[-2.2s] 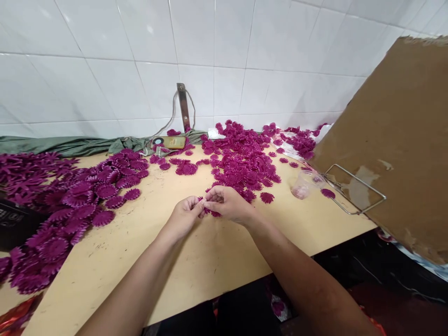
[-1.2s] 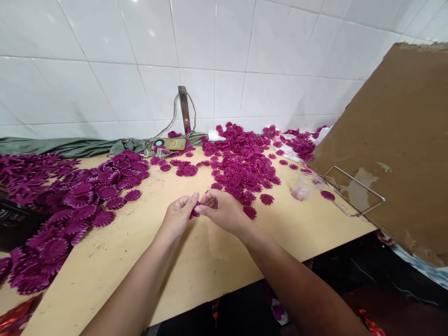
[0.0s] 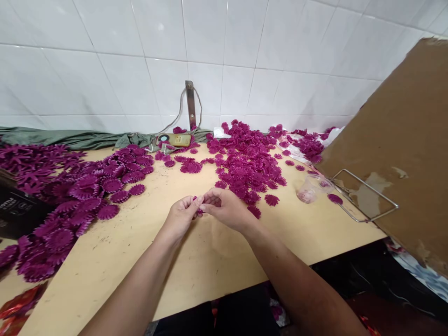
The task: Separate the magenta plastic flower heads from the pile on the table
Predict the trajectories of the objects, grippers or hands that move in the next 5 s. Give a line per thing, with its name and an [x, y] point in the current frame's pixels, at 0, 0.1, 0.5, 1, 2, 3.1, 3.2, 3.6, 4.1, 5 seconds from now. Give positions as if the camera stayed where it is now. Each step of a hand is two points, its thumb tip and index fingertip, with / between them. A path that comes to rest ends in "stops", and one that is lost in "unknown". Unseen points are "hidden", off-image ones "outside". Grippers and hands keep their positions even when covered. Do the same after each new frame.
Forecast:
layered magenta flower head: [198, 208] [199, 209] [197, 204] [196, 213] [197, 209] [212, 191] [201, 191] [138, 187] [158, 180] [215, 231]
flat magenta flower head: [239, 213] [239, 213] [239, 213] [239, 213] [239, 213] [239, 213] [239, 213] [234, 194] hidden hidden
left hand: [207, 196]/[199, 211] [205, 194]/[200, 210] [205, 199]/[201, 205] [203, 195]/[195, 215] [205, 200]/[196, 216] [215, 192]/[217, 187] [205, 189]/[207, 185] [136, 188]/[140, 186] [159, 178]/[159, 182] [219, 217]/[220, 196]
right hand: [200, 208]/[201, 208] [199, 207]/[202, 208] [246, 171]/[246, 169] [196, 211]/[200, 207] [199, 204]/[198, 203] [247, 172]/[250, 184] [251, 171]/[251, 181] [226, 197]/[234, 182] [217, 187]/[223, 178] unknown

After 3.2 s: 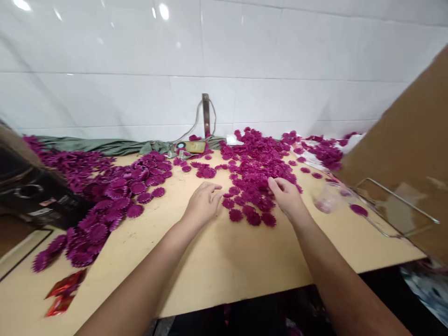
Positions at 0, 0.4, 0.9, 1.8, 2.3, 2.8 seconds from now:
layered magenta flower head: [215, 195] [159, 190] [177, 184] [231, 234] hidden hidden
flat magenta flower head: [253, 218] [248, 200] hidden hidden hidden hidden
left hand: [219, 194]/[222, 190] [158, 191]/[160, 189] [178, 182]/[177, 186] [234, 220]/[235, 200] [228, 201]/[245, 188] unknown
right hand: [265, 177]/[264, 187] [239, 202]/[246, 188] [231, 192]/[236, 184] unknown

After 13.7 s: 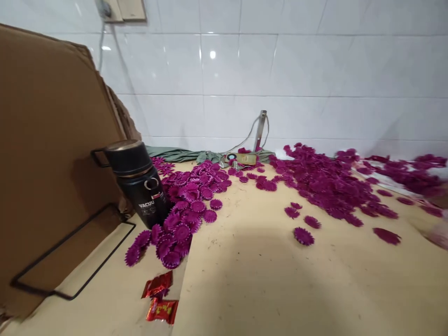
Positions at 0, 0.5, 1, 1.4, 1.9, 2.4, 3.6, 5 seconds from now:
layered magenta flower head: [303, 236] [303, 236] [301, 234] [339, 233] [329, 238] [334, 230] [332, 240] [332, 240]
clear plastic cup: [435, 227] [435, 227] [435, 227] [435, 227] [435, 227] [435, 227] [435, 239] outside

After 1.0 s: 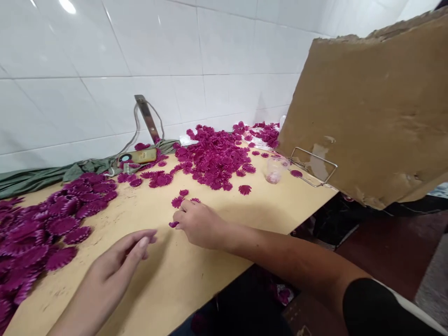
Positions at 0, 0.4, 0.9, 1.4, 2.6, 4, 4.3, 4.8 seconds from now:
layered magenta flower head: [174, 224] [188, 214] [192, 218] [195, 209] [198, 217] stops
clear plastic cup: [274, 172] [274, 172] [274, 172] [274, 172] [271, 179] [275, 189] [265, 192] [273, 182]
left hand: [148, 243]/[151, 238] [196, 216]/[190, 220] [193, 210]/[188, 226] [204, 207]/[199, 203] [273, 184]/[267, 170] [265, 204]/[273, 205] [265, 200]/[261, 197] [188, 190]/[178, 203]
right hand: [181, 224]/[178, 225] [194, 226]/[189, 222] [192, 212]/[198, 220] [195, 200]/[199, 213] [277, 183]/[275, 177] [267, 207]/[255, 191] [260, 208]/[253, 190] [267, 193]/[276, 180]

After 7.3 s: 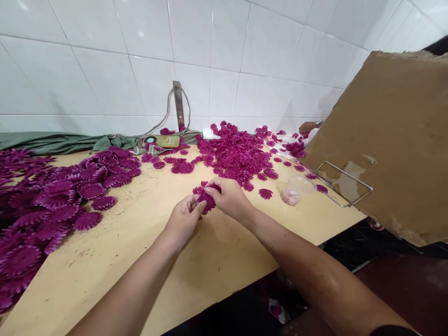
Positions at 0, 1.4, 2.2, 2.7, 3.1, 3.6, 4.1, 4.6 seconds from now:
layered magenta flower head: [206, 201] [202, 208] [204, 206] [204, 206] [203, 203] [192, 199] [200, 202] [195, 200]
small magenta flower piece: hidden hidden [216, 177] [213, 188] [205, 188] hidden hidden hidden
left hand: [213, 199]/[208, 204] [206, 193]/[203, 209] [213, 200]/[209, 207] [214, 200]/[210, 206] [211, 199]/[203, 185] [200, 193]/[196, 189] [209, 198]/[206, 196] [202, 195]/[201, 191]
right hand: [207, 188]/[204, 193] [202, 203]/[201, 203] [218, 178]/[220, 180] [212, 186]/[211, 185] [205, 184]/[216, 196] [221, 172]/[230, 180] [196, 184]/[213, 193] [209, 178]/[209, 170]

